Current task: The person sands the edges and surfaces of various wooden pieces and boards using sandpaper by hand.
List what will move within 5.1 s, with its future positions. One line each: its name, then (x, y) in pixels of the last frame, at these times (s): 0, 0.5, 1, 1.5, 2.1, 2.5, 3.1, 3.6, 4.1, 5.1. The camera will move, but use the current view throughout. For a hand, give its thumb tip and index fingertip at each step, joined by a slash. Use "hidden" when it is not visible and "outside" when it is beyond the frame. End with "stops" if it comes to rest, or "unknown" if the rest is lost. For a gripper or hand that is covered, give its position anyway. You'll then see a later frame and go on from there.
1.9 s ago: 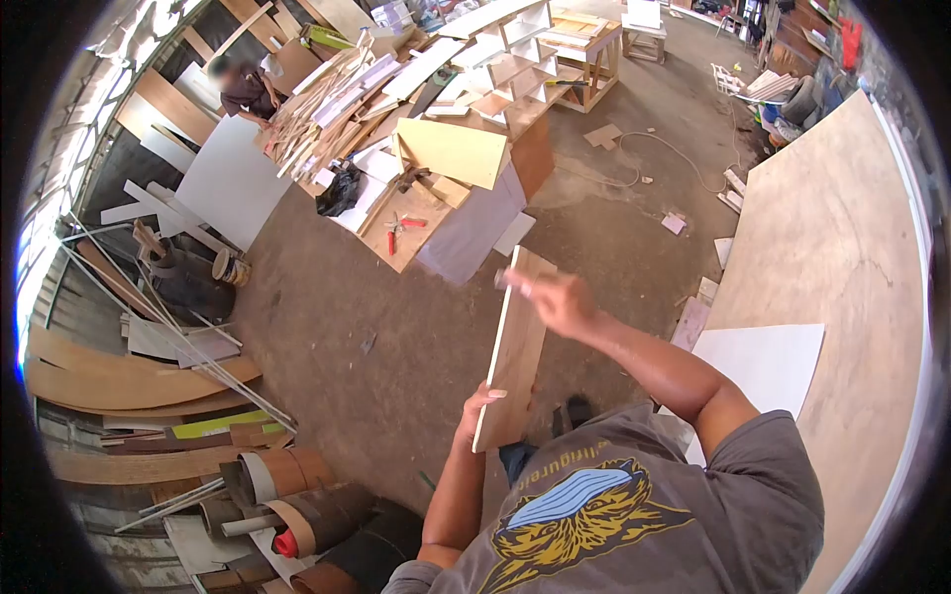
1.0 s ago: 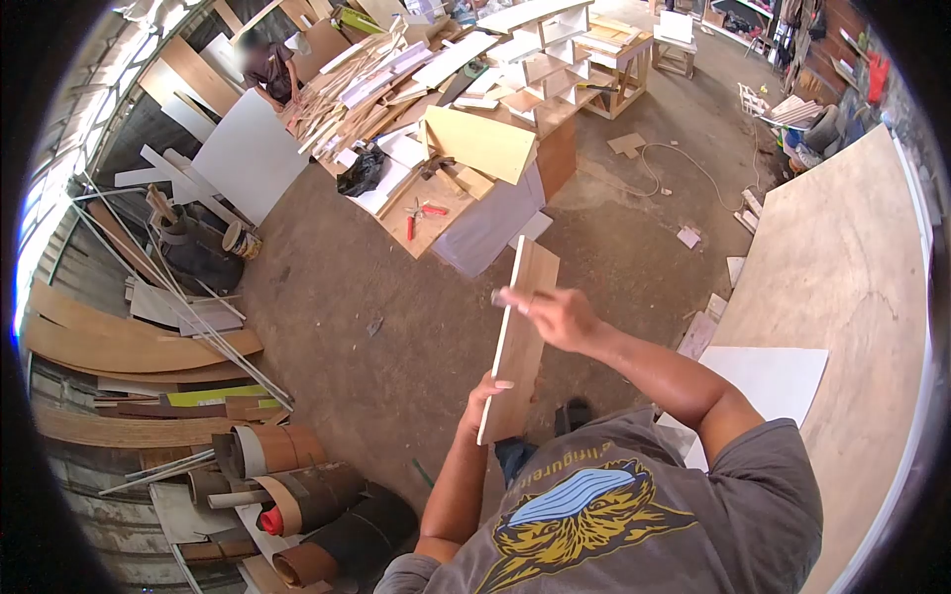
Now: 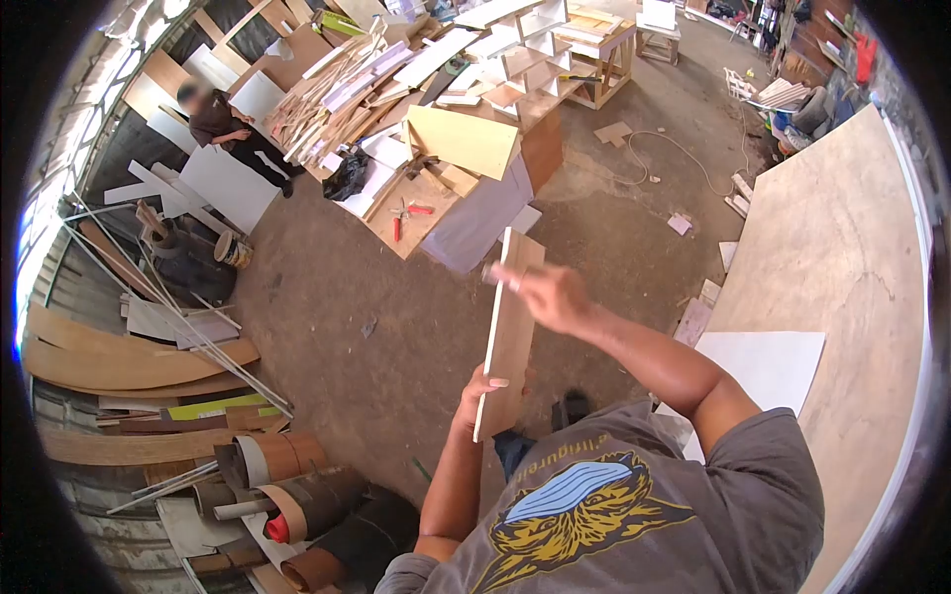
rectangular wooden board: (508, 336) (499, 334) (500, 329) (500, 330) (513, 336) (518, 340) (514, 338) (505, 332) (496, 318) (398, 377)
small folded sandpaper: (493, 275) (495, 289) (495, 293) (498, 291) (514, 272) (530, 247) (504, 290) (505, 243) (473, 339) (375, 368)
left hand: (498, 383)/(523, 356) (502, 381)/(506, 339) (508, 375)/(503, 325) (510, 383)/(500, 327) (513, 390)/(516, 338) (517, 394)/(517, 343) (506, 384)/(521, 358) (500, 382)/(513, 352) (492, 376)/(504, 346) (400, 416)/(411, 379)
right hand: (519, 285)/(495, 268) (518, 296)/(496, 280) (517, 304)/(496, 288) (524, 291)/(500, 279) (537, 279)/(516, 263) (544, 257)/(529, 235) (532, 288)/(509, 275) (522, 258)/(505, 233) (501, 330)/(476, 323) (393, 375)/(372, 363)

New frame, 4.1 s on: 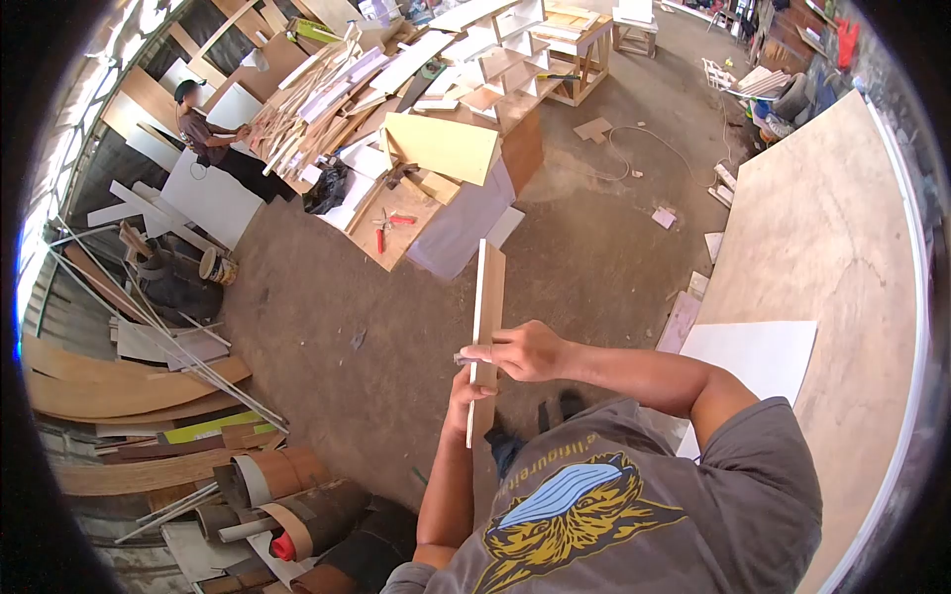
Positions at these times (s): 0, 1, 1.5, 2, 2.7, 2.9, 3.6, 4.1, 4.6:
rectangular wooden board: (486, 333) (391, 398) (351, 413) (349, 425) (336, 414) (344, 408) (376, 411) (383, 418) (396, 413)
small folded sandpaper: (464, 358) (367, 391) (327, 442) (335, 414) (331, 391) (328, 383) (338, 415) (341, 429) (363, 417)
left hand: (485, 393)/(495, 359) (396, 436)/(404, 398) (356, 452)/(363, 420) (353, 457)/(363, 431) (307, 452)/(334, 419) (327, 434)/(334, 421) (349, 437)/(359, 424) (360, 439)/(368, 428) (370, 442)/(377, 434)
right hand: (492, 347)/(466, 341) (386, 398)/(364, 387) (345, 444)/(324, 437) (350, 424)/(331, 414) (337, 402)/(332, 388) (339, 391)/(334, 375) (351, 431)/(340, 405) (352, 439)/(339, 416) (372, 432)/(364, 409)

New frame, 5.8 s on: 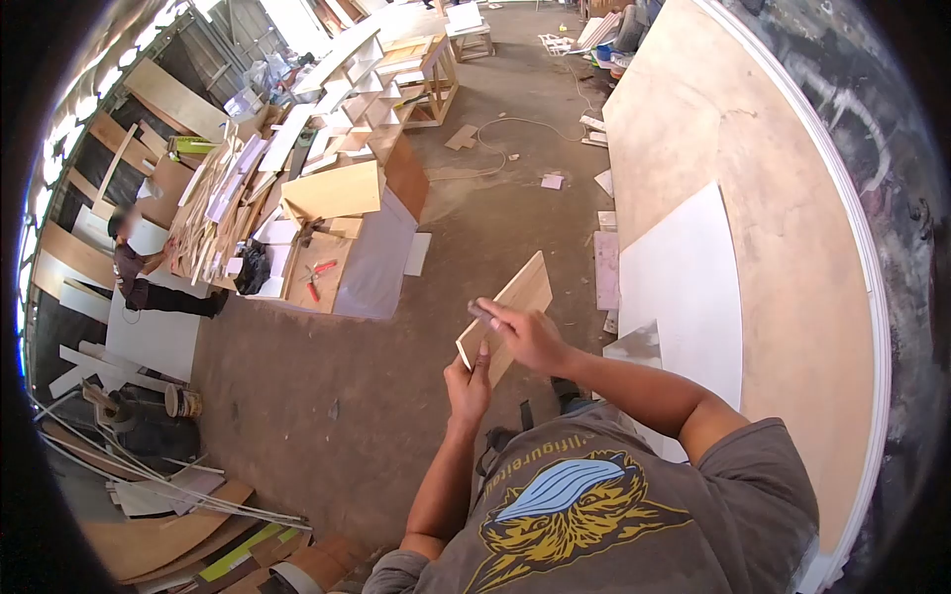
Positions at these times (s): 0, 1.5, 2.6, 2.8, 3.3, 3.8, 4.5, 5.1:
rectangular wooden board: (508, 304) (543, 267) (522, 276) (524, 272) (523, 274) (530, 273) (527, 275) (515, 282)
small folded sandpaper: (480, 310) (517, 269) (507, 268) (498, 280) (506, 276) (517, 271) (519, 270) (505, 281)
left hand: (483, 348)/(485, 344) (525, 294)/(524, 306) (512, 303)/(512, 310) (510, 302)/(510, 309) (514, 308)/(509, 307) (524, 307)/(514, 293) (520, 311)/(513, 291) (510, 319)/(502, 302)
right hand: (495, 323)/(482, 299) (538, 274)/(523, 257) (520, 276)/(508, 265) (517, 283)/(501, 270) (519, 278)/(506, 270) (529, 277)/(518, 271) (527, 274)/(516, 269) (515, 279)/(505, 274)

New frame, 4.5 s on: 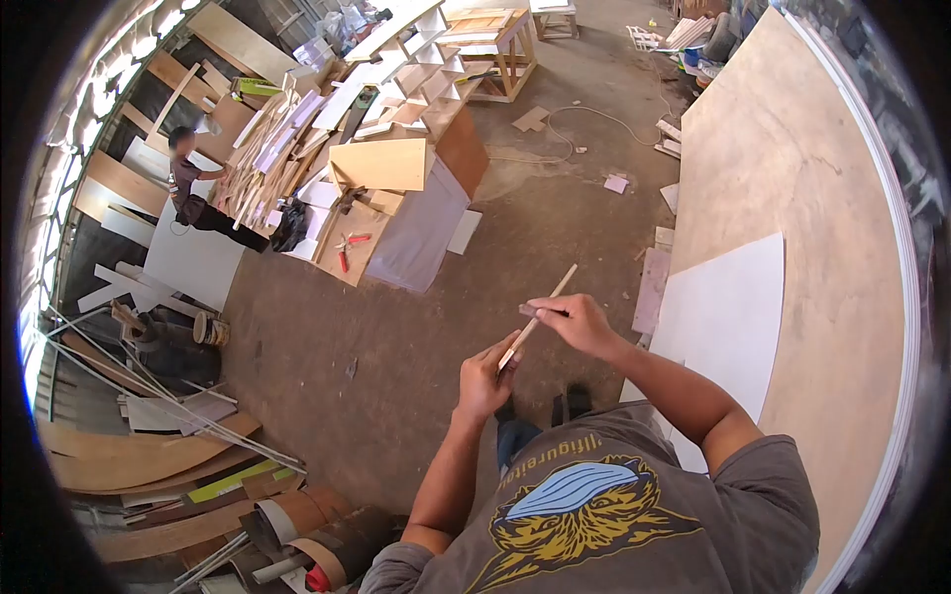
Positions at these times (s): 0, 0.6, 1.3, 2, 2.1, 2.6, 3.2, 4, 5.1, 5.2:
rectangular wooden board: (536, 319) (521, 324) (525, 320) (521, 320) (520, 326) (520, 322) (521, 321) (521, 311) (461, 398) (446, 413)
small folded sandpaper: (530, 310) (511, 322) (524, 302) (509, 313) (530, 292) (519, 302) (536, 277) (494, 298) (421, 383) (397, 409)
left hand: (519, 356)/(517, 333) (506, 363)/(503, 342) (507, 361)/(502, 341) (502, 361)/(497, 342) (499, 363)/(494, 345) (498, 363)/(492, 348) (488, 350)/(488, 341) (476, 330)/(479, 327) (422, 412)/(429, 410) (413, 426)/(419, 423)
right hand: (537, 318)/(528, 307) (520, 323)/(513, 312) (534, 306)/(527, 295) (526, 312)/(517, 299) (534, 296)/(529, 284) (530, 304)/(524, 292) (544, 284)/(538, 271) (508, 312)/(499, 285) (425, 396)/(418, 384) (405, 415)/(399, 404)

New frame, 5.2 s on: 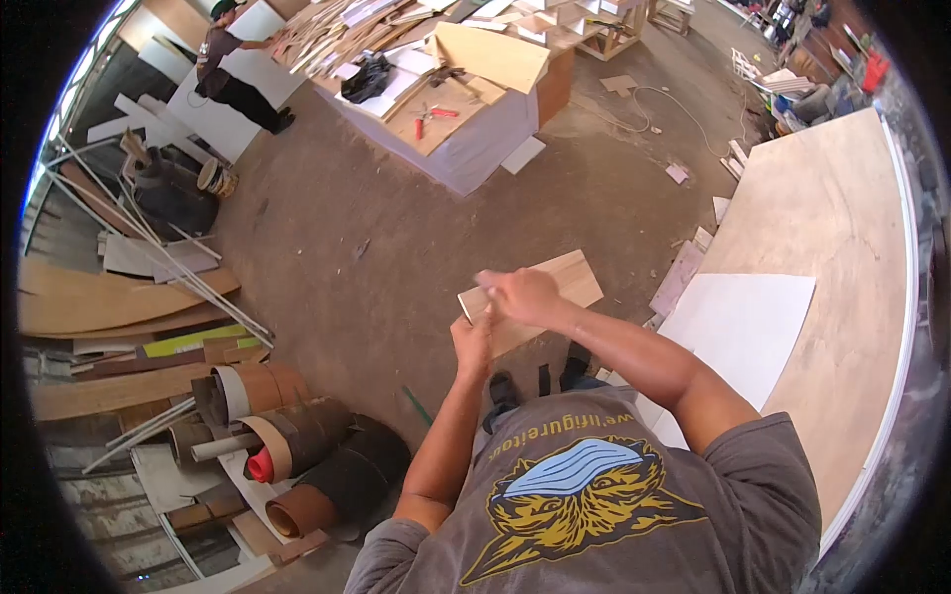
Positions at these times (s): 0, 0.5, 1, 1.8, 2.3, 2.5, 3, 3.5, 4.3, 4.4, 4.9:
rectangular wooden board: (530, 301) (488, 325) (478, 344) (464, 326) (467, 321) (468, 321) (462, 319) (461, 316) (470, 312) (467, 309) (464, 305)
small folded sandpaper: (483, 279) (454, 306) (450, 311) (482, 281) (513, 263) (496, 270) (483, 279) (446, 309) (425, 342) (436, 323) (415, 355)
left hand: (491, 305)/(491, 305) (425, 331)/(435, 331) (411, 336)/(433, 340) (420, 336)/(426, 332) (419, 334)/(425, 329) (419, 333)/(426, 328) (428, 346)/(431, 337) (432, 346)/(433, 334) (444, 350)/(446, 331) stops
right hand: (493, 288)/(484, 275) (456, 319)/(451, 301) (450, 326)/(449, 307) (481, 302)/(483, 276) (516, 278)/(518, 255) (497, 290)/(499, 268) (480, 294)/(478, 272) (452, 319)/(449, 302) (439, 343)/(430, 330) (448, 332)/(441, 321) (425, 361)/(408, 340)

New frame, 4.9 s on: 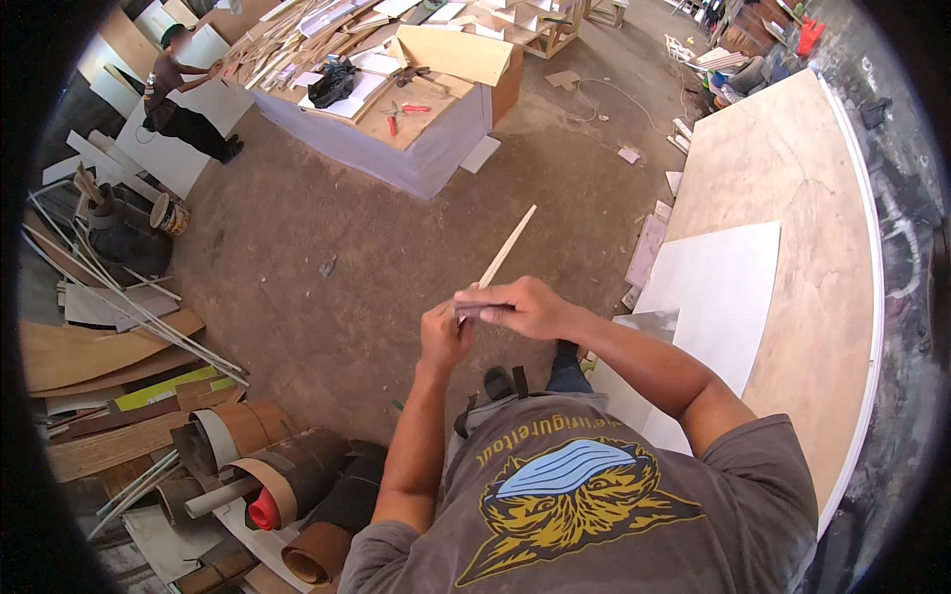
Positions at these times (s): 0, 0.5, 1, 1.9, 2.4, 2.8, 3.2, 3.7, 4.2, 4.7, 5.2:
rectangular wooden board: (496, 263) (511, 281) (489, 278) (491, 295) (486, 297) (479, 302) (482, 298) (456, 275) (442, 278) (442, 284) (454, 286)
small folded sandpaper: (468, 310) (549, 225) (561, 221) (508, 224) (480, 243) (471, 237) (471, 225) (452, 264) (478, 260) (486, 250) (467, 274)
left hand: (472, 314)/(475, 292) (481, 326)/(482, 302) (435, 310)/(434, 305) (489, 269)/(484, 264) (478, 264)/(477, 261) (470, 268)/(465, 275) (464, 264)/(462, 271) (458, 280)/(456, 264) (458, 291)/(461, 265) (458, 297)/(464, 269) (461, 297)/(466, 273)
right hand: (479, 315)/(457, 295) (555, 229)/(547, 217) (567, 226)/(566, 233) (518, 234)/(509, 219) (491, 257)/(477, 227) (485, 246)/(473, 219) (478, 242)/(466, 217) (464, 265)/(454, 255) (480, 266)/(471, 259) (490, 256)/(481, 249) (482, 273)/(471, 263)

